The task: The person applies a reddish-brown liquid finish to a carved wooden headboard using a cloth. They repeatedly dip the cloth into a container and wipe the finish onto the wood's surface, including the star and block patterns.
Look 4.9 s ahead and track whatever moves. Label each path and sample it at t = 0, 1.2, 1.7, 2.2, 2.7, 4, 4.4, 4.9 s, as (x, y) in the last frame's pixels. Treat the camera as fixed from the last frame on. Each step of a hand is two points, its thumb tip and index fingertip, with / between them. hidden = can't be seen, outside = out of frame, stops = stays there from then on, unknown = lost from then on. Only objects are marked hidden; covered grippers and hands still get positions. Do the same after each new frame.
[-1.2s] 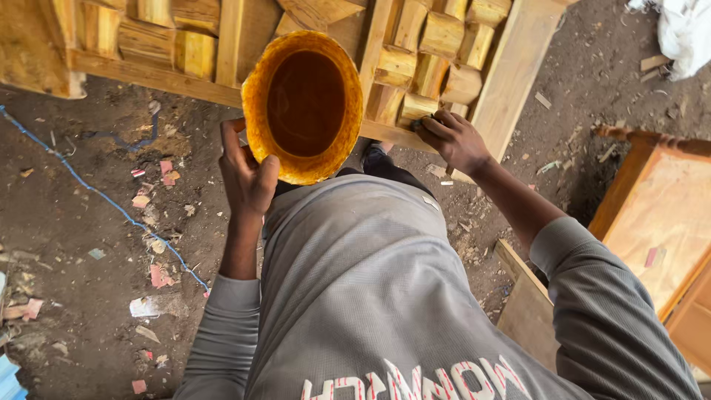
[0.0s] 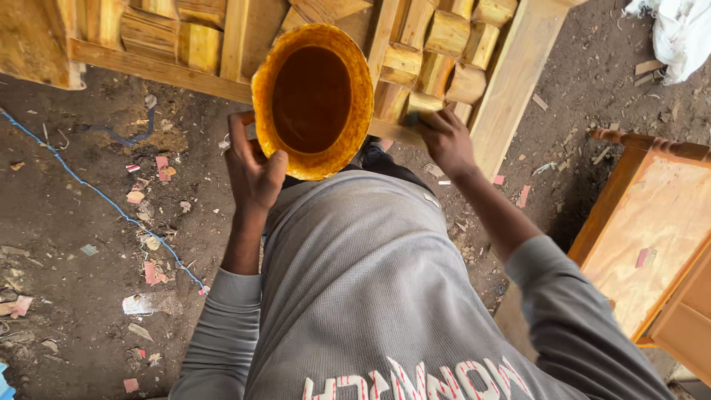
yellow-orange plastic container: (312, 101) (316, 104) (321, 104) (326, 103) (324, 95) (416, 88) (391, 82) (356, 74)
small dark green cloth: (414, 119) (424, 104) (436, 115) (452, 123) (410, 77) hidden hidden hidden
left hand: (279, 145)/(260, 112) (284, 149)/(265, 116) (287, 150)/(276, 121) (298, 155)/(283, 125) (299, 146)/(284, 122) (415, 112)/(374, 64) (469, 109)/(450, 70) (340, 121)/(289, 91)
right hand: (418, 123)/(412, 116) (427, 104)/(422, 97) (439, 117)/(429, 108) (461, 123)/(455, 121) (420, 88)/(414, 82) (379, 163)/(370, 159) (400, 193)/(390, 190) (392, 163)/(380, 161)

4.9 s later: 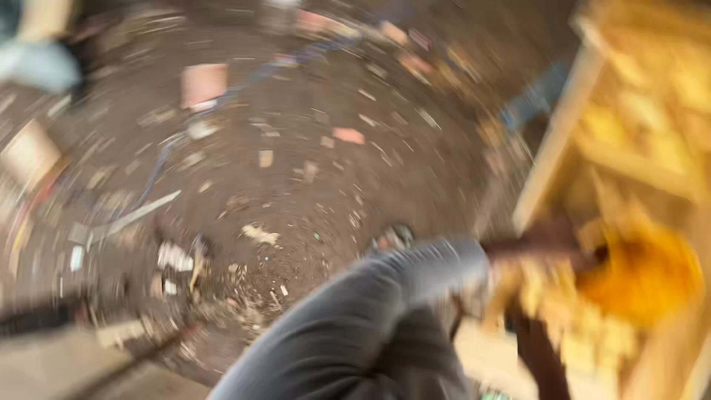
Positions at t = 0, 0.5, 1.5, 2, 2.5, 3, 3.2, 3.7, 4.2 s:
yellow-orange plastic container: (642, 272) (630, 176) (654, 198) (658, 192) (654, 197) (626, 190) (616, 192) (604, 194) (609, 194)
small dark green cloth: hidden (550, 250) (705, 216) (589, 202) (594, 195) (622, 288) (555, 263) (548, 264) (543, 259)
left hand: (588, 256)/(603, 218) (592, 156)/(602, 135) (612, 188)/(618, 162) (617, 185)/(625, 157) (612, 187)/(612, 159) (596, 158)/(602, 144) (589, 159)/(606, 140) (581, 163)/(592, 149) (580, 164)/(601, 141)
right hand: (507, 293)/(501, 280) (561, 269)/(558, 243) (691, 223)/outside (602, 204)/(596, 200) (593, 198)/(599, 190) (621, 294)/(629, 289) (554, 267)/(558, 260) (541, 264)/(544, 255) (538, 270)/(534, 258)

